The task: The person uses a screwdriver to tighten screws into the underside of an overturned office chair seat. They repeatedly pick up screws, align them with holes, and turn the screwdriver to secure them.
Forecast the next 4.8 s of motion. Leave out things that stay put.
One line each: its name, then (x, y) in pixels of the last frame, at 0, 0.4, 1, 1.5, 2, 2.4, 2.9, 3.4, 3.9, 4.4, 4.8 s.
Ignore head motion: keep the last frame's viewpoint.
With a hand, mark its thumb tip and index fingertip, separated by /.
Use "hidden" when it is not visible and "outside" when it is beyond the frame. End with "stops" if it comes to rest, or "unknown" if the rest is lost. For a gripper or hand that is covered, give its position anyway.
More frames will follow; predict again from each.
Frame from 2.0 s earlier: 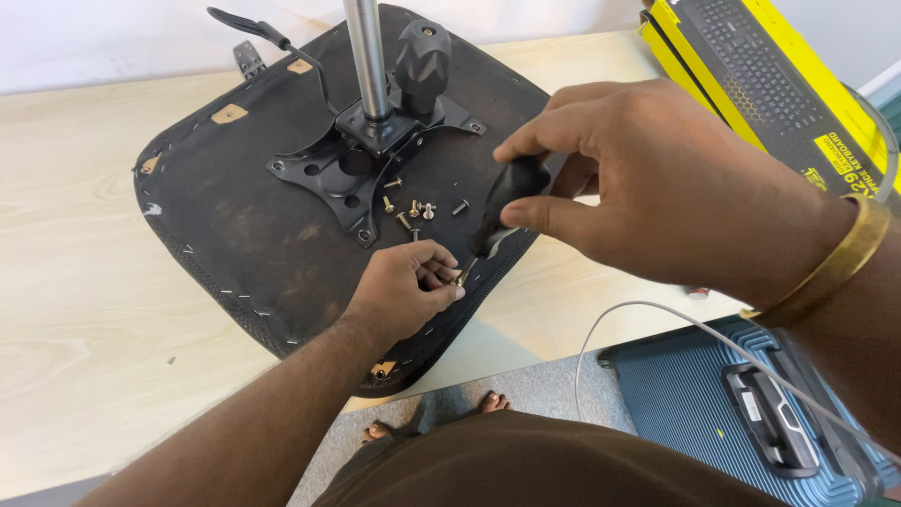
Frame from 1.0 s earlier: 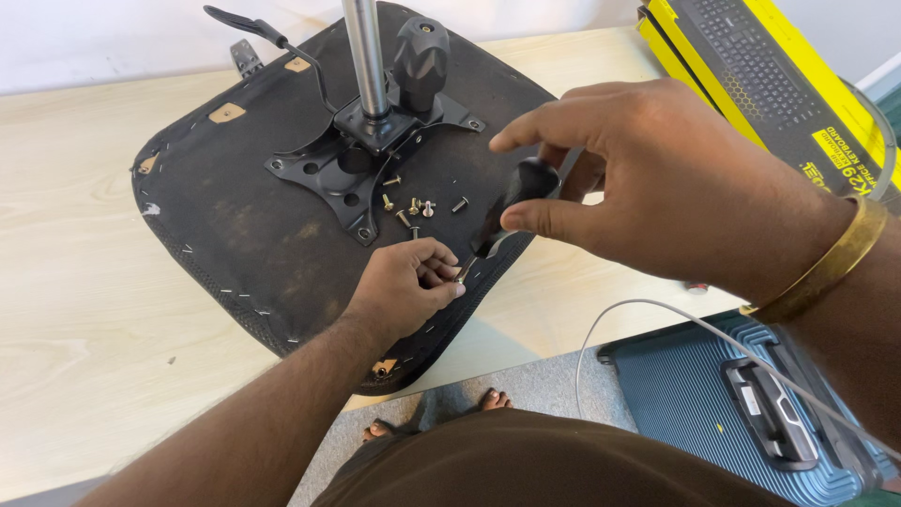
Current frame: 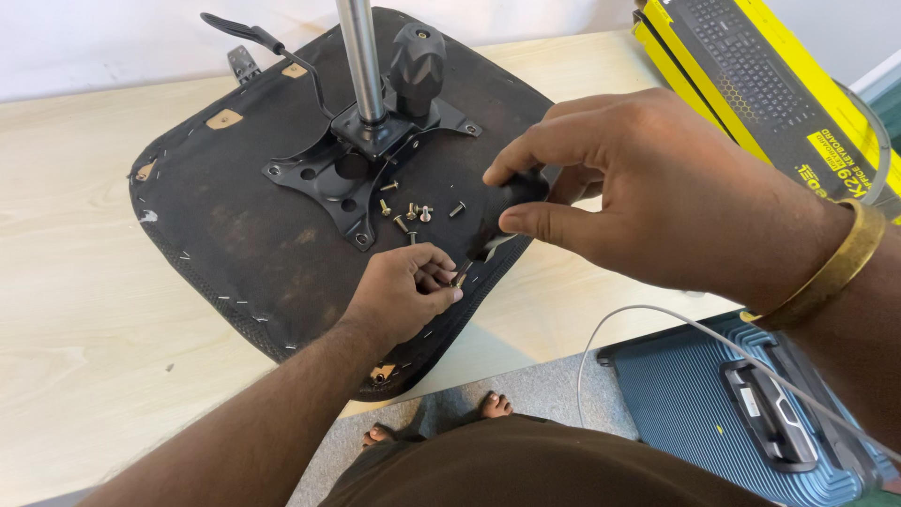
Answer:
black-handled screwdriver: (498, 220) (499, 217) (490, 216) (496, 224) (501, 218) (500, 217) (501, 217) (493, 223) (496, 223) (488, 239) (491, 220)
right hand: (522, 233)/(511, 186) (535, 221)/(509, 162) (521, 217)/(506, 150) (504, 216)/(519, 163) (504, 204)/(503, 144) (524, 207)/(523, 150) (526, 223)/(524, 174) (510, 220)/(526, 175) (491, 252)/(516, 210) (495, 274)/(460, 245) (497, 237)/(471, 189)

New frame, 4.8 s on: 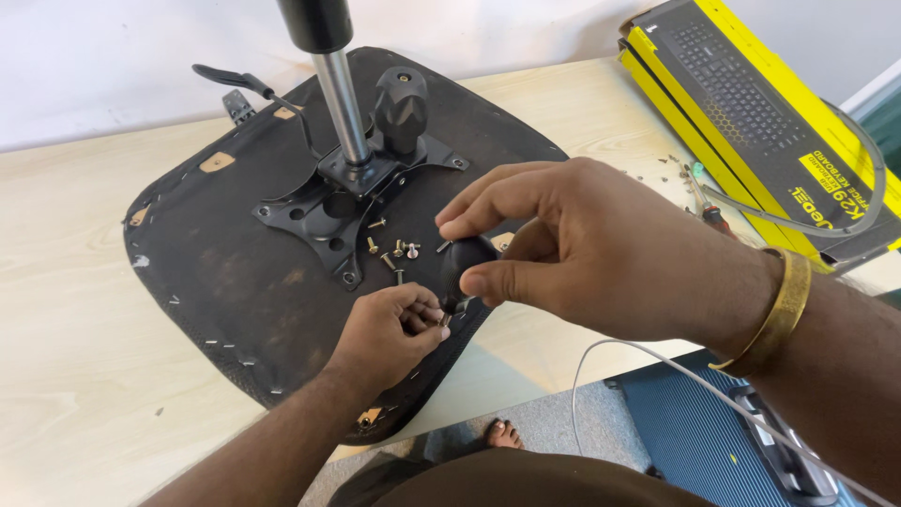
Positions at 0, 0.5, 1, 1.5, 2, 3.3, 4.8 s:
black-handled screwdriver: (460, 272) (467, 274) (448, 285) (442, 281) (447, 288) (462, 272) (461, 271)
right hand: (465, 290)/(441, 240) (464, 286)/(476, 246) (440, 305)/(454, 254) (444, 292)/(452, 258) (459, 308)/(442, 272) (494, 277)/(478, 228) (486, 279)/(462, 229)

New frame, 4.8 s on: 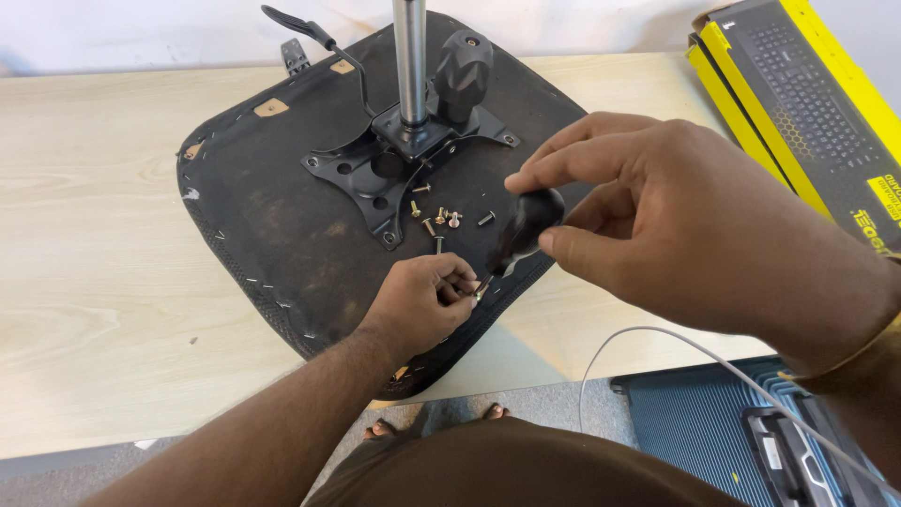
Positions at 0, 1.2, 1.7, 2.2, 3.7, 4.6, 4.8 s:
right hand: (544, 247)/(522, 195) (557, 224)/(543, 172) (544, 221)/(536, 179) (539, 219)/(534, 180) (546, 240)/(561, 191) (534, 222)/(519, 156) (540, 232)/(566, 196)

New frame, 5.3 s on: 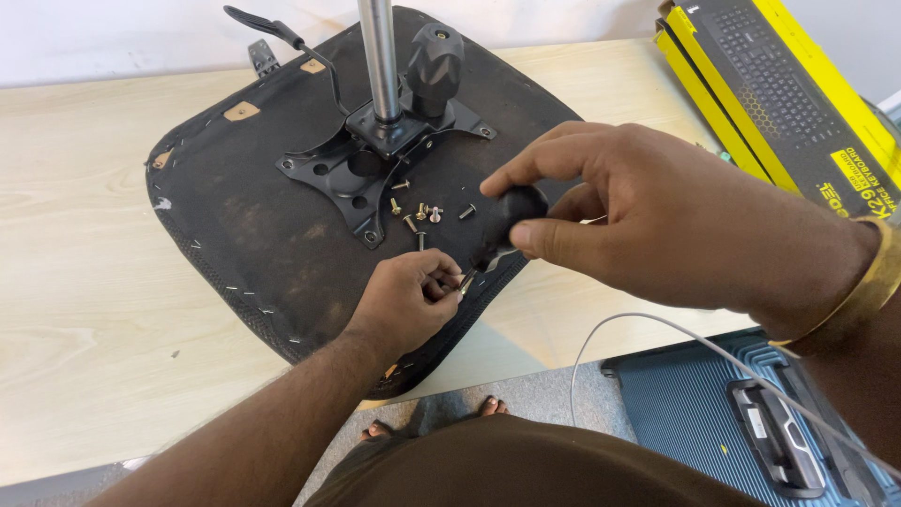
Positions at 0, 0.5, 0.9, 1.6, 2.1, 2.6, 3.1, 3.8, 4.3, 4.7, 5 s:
right hand: (514, 241)/(496, 198) (515, 232)/(518, 188) (509, 228)/(538, 194) (489, 225)/(507, 208) (524, 224)/(481, 196) (512, 224)/(505, 186) (521, 205)/(510, 170) (541, 223)/(532, 192) (495, 207)/(478, 159) (524, 216)/(527, 180) (503, 223)/(519, 185)

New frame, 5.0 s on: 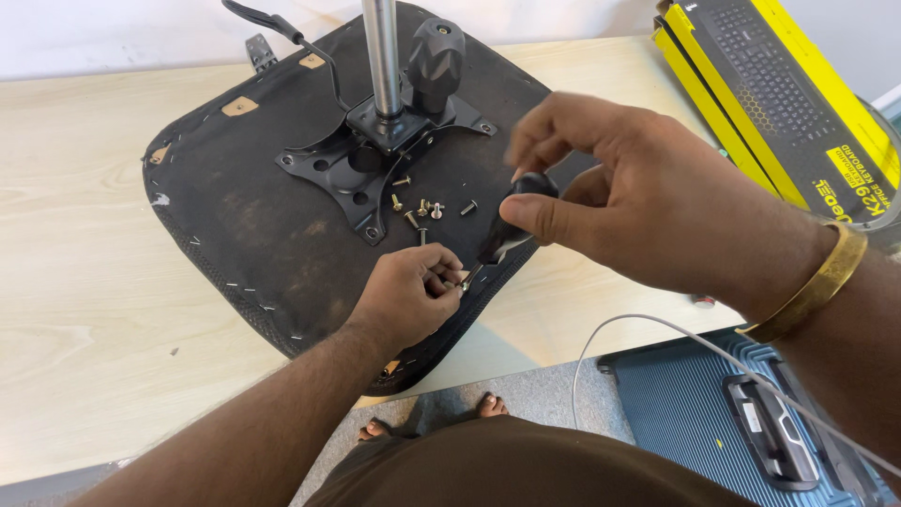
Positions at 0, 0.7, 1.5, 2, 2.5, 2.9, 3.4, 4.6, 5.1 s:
black-handled screwdriver: (505, 228) (502, 235) (505, 223) (501, 228) (502, 224) (500, 222) (497, 228) (606, 196) (568, 222)
left hand: (457, 292)/(458, 278) (454, 292)/(459, 277) (456, 294)/(460, 276) (451, 298)/(459, 277) (453, 300)/(459, 280) (452, 298)/(459, 278) (453, 298)/(460, 278) (435, 264)/(424, 274) (425, 247)/(420, 259)
right hand: (508, 218)/(523, 181) (509, 243)/(537, 188) (537, 225)/(509, 192) (519, 239)/(499, 190) (517, 237)/(519, 189) (498, 234)/(519, 184) (480, 242)/(513, 189) (606, 207)/(623, 176) (559, 230)/(570, 215)

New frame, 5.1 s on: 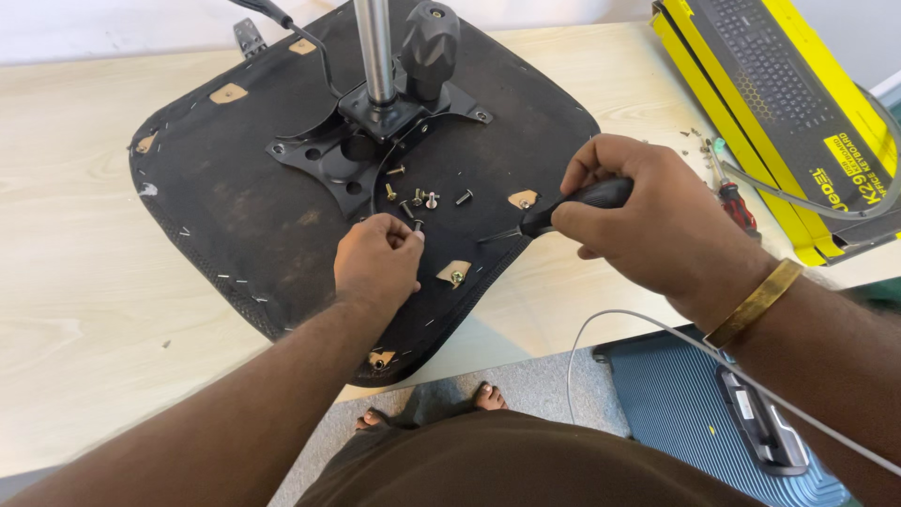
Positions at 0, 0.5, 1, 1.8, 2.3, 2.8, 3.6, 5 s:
black-handled screwdriver: (563, 210) (572, 224) (566, 227) (541, 219) (528, 226) (511, 255) (486, 279) (465, 300)
dark steel screw: (418, 227) (412, 244) (387, 270) (383, 332) (391, 331) (385, 340) (384, 343) (346, 379)
left hand: (419, 237)/(414, 249) (419, 254)/(414, 250) (391, 278)/(385, 279) (401, 326)/(401, 320) (408, 329)/(409, 325) (404, 332)/(400, 331) (414, 341)/(409, 327) (419, 348)/(412, 339)
right hand: (555, 218)/(565, 202) (575, 238)/(581, 220) (567, 234)/(578, 212) (542, 239)/(555, 208) (540, 247)/(550, 212) (519, 276)/(517, 231) (522, 305)/(503, 241) (497, 332)/(473, 277)

